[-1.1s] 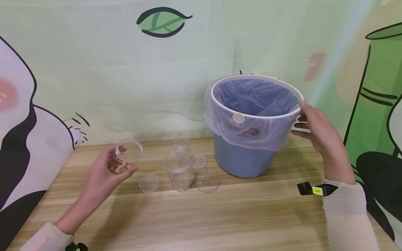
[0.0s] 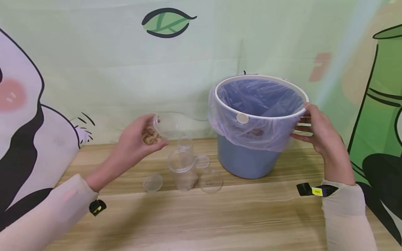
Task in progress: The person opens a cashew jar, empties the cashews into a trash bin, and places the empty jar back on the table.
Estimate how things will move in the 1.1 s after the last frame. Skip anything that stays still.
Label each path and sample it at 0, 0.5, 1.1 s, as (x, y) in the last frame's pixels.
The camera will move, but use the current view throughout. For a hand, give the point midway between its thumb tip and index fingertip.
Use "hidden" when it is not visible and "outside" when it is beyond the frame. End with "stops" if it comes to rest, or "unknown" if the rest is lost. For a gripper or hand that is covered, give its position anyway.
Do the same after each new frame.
clear plastic cashew jar: (158, 130) (190, 103) (216, 81)
left hand: (163, 130) (190, 106) (209, 85)

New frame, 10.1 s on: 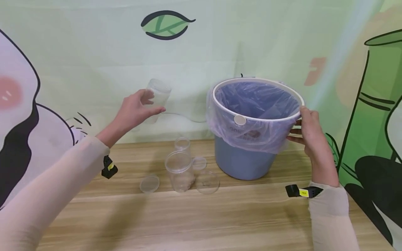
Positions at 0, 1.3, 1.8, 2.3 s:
clear plastic cashew jar: (156, 98) (125, 155) (134, 158) (132, 161)
left hand: (161, 104) (135, 152) (140, 153) (140, 156)

